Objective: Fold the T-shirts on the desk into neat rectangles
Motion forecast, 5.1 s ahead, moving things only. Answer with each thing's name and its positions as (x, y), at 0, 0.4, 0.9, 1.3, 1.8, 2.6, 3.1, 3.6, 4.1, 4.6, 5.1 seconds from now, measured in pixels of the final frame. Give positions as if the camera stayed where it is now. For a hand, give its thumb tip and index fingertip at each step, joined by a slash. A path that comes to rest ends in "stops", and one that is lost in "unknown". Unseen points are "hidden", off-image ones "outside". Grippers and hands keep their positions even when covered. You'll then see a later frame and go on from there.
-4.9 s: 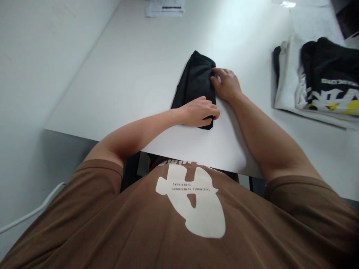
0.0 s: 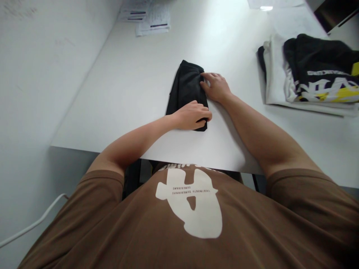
folded black garment: (188, 93) (188, 93) (189, 92) (188, 93) (187, 91) (187, 93) (188, 94) (187, 97) (190, 97) (182, 96) (181, 97)
left hand: (204, 121)/(207, 123) (203, 121)/(207, 123) (203, 121)/(207, 123) (203, 121)/(207, 123) (203, 121)/(207, 123) (204, 117)/(206, 121) (205, 120)/(206, 124) (206, 123)/(208, 126) (210, 129)/(212, 129) (211, 123)/(209, 125) (204, 131)/(204, 134)
right hand: (200, 82)/(200, 75) (199, 80)/(199, 75) (202, 83)/(201, 74) (202, 83)/(200, 75) (202, 83)/(201, 79) (201, 83)/(201, 83) (203, 86)/(201, 86) (204, 87)/(201, 88) (205, 84)/(203, 85) (198, 86)/(198, 77) (198, 86)/(195, 77)

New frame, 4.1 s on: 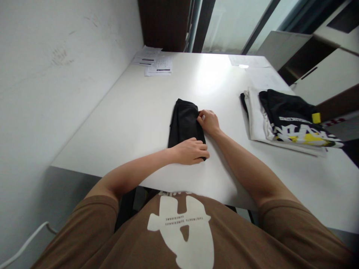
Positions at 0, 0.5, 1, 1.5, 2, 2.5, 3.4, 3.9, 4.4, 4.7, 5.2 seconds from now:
folded black garment: (186, 128) (179, 126) (178, 127) (179, 128) (181, 133) (183, 132) (188, 139) (188, 139) (190, 141) (188, 141) (189, 137)
left hand: (203, 158)/(205, 158) (203, 153)/(202, 155) (197, 159)/(198, 163) (193, 153)/(195, 155) (201, 163)/(202, 166) (202, 165)/(204, 167) (205, 170)/(215, 164) (206, 176)/(215, 165) (189, 132)/(193, 132) (173, 125)/(177, 123) (174, 126)/(175, 116)
right hand: (199, 118)/(197, 118) (193, 119)/(193, 111) (193, 118)/(191, 111) (190, 119)/(190, 112) (187, 121)/(189, 118) (192, 119)/(192, 120) (184, 123)/(182, 112) (187, 121)/(184, 111) (193, 119)/(191, 115) (183, 129)/(189, 130) (190, 124)/(189, 124)

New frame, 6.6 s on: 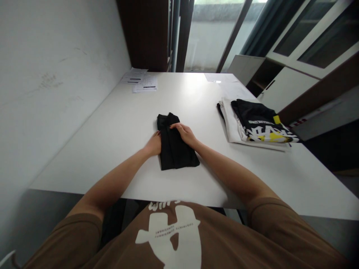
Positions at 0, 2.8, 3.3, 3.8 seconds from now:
folded black garment: (174, 143) (220, 116) (256, 117) (263, 120)
right hand: (177, 123)/(173, 128) (227, 124)/(227, 119) (273, 125)/(283, 117) (231, 149)/(226, 147)

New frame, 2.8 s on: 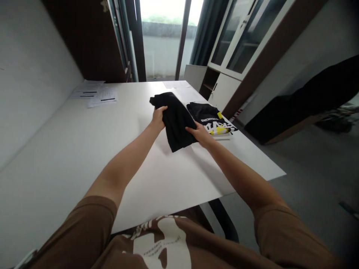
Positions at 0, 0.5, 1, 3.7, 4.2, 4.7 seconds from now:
folded black garment: (176, 121) (206, 117) (210, 119) stops
right hand: (184, 128)/(184, 122) (218, 121)/(223, 114) (191, 149)/(188, 148) unknown

